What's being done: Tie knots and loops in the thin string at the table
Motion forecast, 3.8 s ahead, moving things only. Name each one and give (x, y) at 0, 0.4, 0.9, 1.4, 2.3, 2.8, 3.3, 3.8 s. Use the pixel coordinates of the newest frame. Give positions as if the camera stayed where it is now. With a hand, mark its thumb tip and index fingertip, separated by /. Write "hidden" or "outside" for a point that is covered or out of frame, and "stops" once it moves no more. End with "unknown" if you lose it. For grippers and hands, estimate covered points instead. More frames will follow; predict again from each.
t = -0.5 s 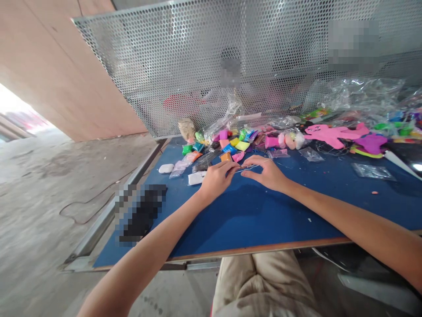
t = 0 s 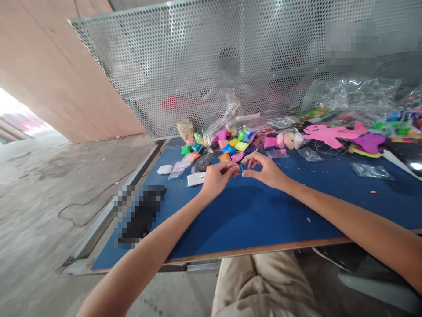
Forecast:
thin white string: (241, 167) (240, 169) (244, 172) (244, 174) (245, 178) (242, 168) (240, 166) (245, 169)
left hand: (238, 168)/(239, 169) (234, 167)/(234, 167) (240, 172)/(241, 174) (240, 175)/(241, 177) (243, 179)/(242, 180) (238, 171)/(238, 173) (233, 168)/(236, 165) (235, 173)/(241, 168)
right hand: (242, 174)/(243, 165) (247, 176)/(246, 165) (243, 181)/(247, 178) (248, 177)/(244, 182) (249, 182)/(247, 182) (250, 167)/(244, 165) (246, 166)/(247, 168) (245, 167)/(242, 169)

